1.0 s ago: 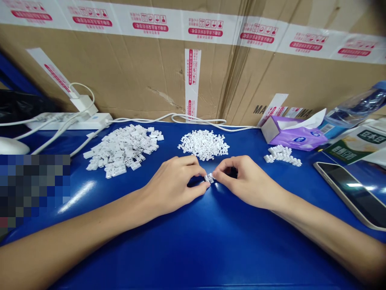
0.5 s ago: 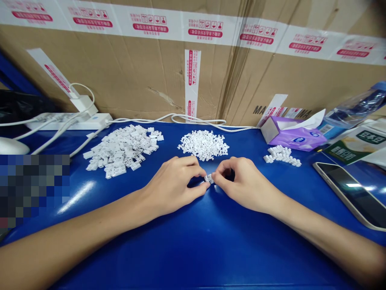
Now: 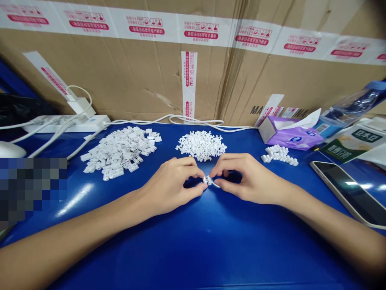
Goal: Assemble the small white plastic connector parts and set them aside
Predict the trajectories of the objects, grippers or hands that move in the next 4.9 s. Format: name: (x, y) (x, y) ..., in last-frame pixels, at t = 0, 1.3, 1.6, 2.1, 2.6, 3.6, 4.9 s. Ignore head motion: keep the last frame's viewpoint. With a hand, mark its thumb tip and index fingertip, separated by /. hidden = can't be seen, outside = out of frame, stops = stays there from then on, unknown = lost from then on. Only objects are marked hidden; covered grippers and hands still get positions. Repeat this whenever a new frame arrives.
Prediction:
tiny white plastic lever: (213, 183) (227, 191) (222, 196) (210, 186) (208, 175) hidden hidden
left hand: (205, 184)/(206, 181) (206, 182)/(206, 177) (206, 180)/(209, 174) (207, 178)/(209, 179) (207, 174)/(208, 179) stops
right hand: (218, 181)/(210, 182) (235, 190)/(228, 193) (231, 195)/(224, 200) (220, 188)/(217, 192) (213, 175)/(211, 181) (213, 186)/(210, 181) (213, 184)/(207, 180)

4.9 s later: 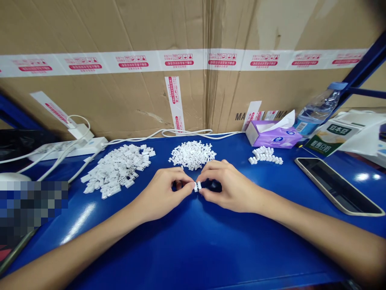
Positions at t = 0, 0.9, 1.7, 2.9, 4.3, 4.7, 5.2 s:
white plastic connector housing: (197, 186) (200, 181) (200, 181) (239, 160) hidden hidden hidden
white plastic connector housing: hidden hidden hidden hidden (147, 162) (162, 169) (186, 180)
left hand: (194, 184)/(197, 191) (189, 185)/(194, 182) (197, 208)/(195, 181) (189, 198)/(188, 178) (140, 169)/(142, 171) (162, 170)/(171, 168) (184, 183)/(190, 178)
right hand: (202, 191)/(197, 188) (203, 185)/(198, 179) (205, 212)/(204, 174) (244, 159)/(236, 162) (228, 164)/(224, 162) (228, 165)/(224, 163) (223, 165)/(221, 164)

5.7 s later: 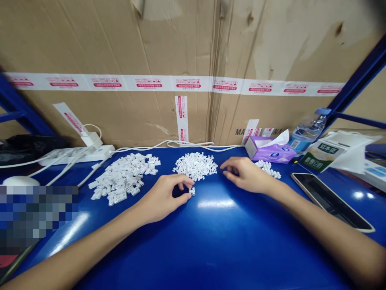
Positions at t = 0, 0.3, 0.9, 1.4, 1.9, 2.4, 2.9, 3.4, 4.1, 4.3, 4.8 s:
white plastic connector housing: (192, 191) (195, 191) (195, 192) (195, 191) (196, 192) (195, 192) (197, 193) (198, 194) (201, 198) stops
tiny white plastic lever: hidden hidden (212, 178) (211, 180) (213, 182) (214, 182) (211, 184) (207, 190) (205, 195) stops
left hand: (190, 194)/(195, 188) (192, 194)/(197, 190) (192, 194)/(197, 189) (192, 194)/(197, 191) (192, 194)/(197, 191) (192, 194)/(197, 191) (194, 196)/(197, 193) (195, 197)/(199, 194) (197, 201)/(201, 197) (197, 200)/(202, 197) (198, 201)/(200, 200)
right hand: (226, 173)/(220, 171) (218, 183)/(211, 177) (217, 182)/(215, 181) (218, 182)/(216, 184) (218, 183)/(217, 186) (219, 184)/(219, 187) (215, 188)/(203, 184) (212, 189)/(206, 193) (208, 195)/(204, 199) (207, 197)/(204, 201) (205, 202)/(202, 200)

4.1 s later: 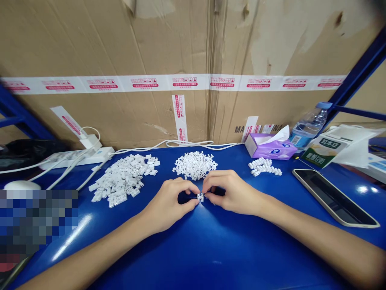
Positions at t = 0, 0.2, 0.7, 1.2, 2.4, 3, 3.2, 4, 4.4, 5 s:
white plastic connector housing: (200, 197) (200, 198) (200, 199) (200, 199) (201, 199) (201, 198) (201, 197) (201, 195) (202, 192) (203, 189)
left hand: (196, 201)/(201, 197) (196, 200)/(201, 196) (197, 201)/(199, 199) (197, 201)/(199, 200) (197, 201)/(199, 201) (196, 200)/(198, 201) (195, 199)/(197, 200) (196, 197)/(196, 195) (196, 195)/(196, 194) (177, 174)/(179, 168)
right hand: (207, 195)/(203, 199) (206, 197)/(203, 201) (205, 202)/(201, 200) (204, 202)/(201, 200) (206, 202)/(200, 200) (204, 198)/(198, 190) (205, 197)/(196, 184) (206, 199)/(201, 188) (208, 196)/(200, 184) (217, 177)/(213, 169)

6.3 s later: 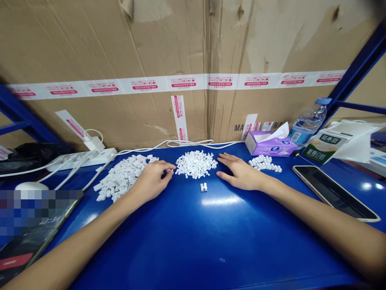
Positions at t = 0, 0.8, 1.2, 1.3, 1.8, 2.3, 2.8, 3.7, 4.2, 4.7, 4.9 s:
white plastic connector housing: (203, 187) (203, 187) (202, 192) stops
tiny white plastic lever: hidden (185, 181) (197, 194) (198, 197) (200, 197) (199, 194) (199, 194) hidden hidden hidden hidden
left hand: (172, 171)/(178, 171) (186, 181)/(188, 180) (194, 193)/(198, 198) (195, 194)/(199, 198) (197, 197)/(202, 199) (198, 191)/(203, 195) (199, 189)/(201, 197) (198, 192)/(200, 192) (197, 192)/(200, 195) (199, 194)/(202, 195) (199, 194)/(202, 195)
right hand: (217, 174)/(216, 159) (210, 187)/(206, 180) (205, 196)/(201, 193) (205, 197)/(201, 193) (206, 198)/(202, 194) (205, 198)/(200, 194) (205, 199)/(201, 195) stops

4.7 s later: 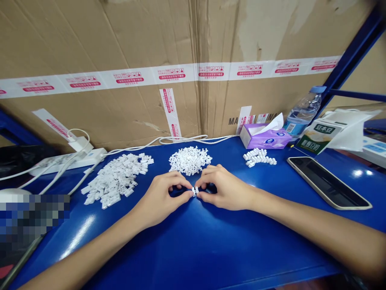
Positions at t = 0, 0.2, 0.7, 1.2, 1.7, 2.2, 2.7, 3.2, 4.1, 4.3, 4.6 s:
white plastic connector housing: (195, 191) (195, 191) (195, 189) (196, 186) (196, 186) (196, 186) (196, 186) (195, 186) (241, 154) (241, 154) hidden
left hand: (191, 192)/(195, 192) (192, 192)/(195, 193) (188, 190)/(192, 190) (185, 195)/(186, 178) (183, 195)/(186, 179) (183, 197)/(185, 179) (185, 199)/(186, 178) unknown
right hand: (200, 194)/(196, 193) (201, 195)/(196, 194) (199, 193)/(195, 189) (204, 194)/(205, 179) (201, 194)/(202, 171) (201, 195)/(203, 172) (202, 194)/(200, 171) (201, 193)/(192, 191) (248, 153)/(243, 155) (249, 153)/(245, 155) (239, 152)/(239, 152)

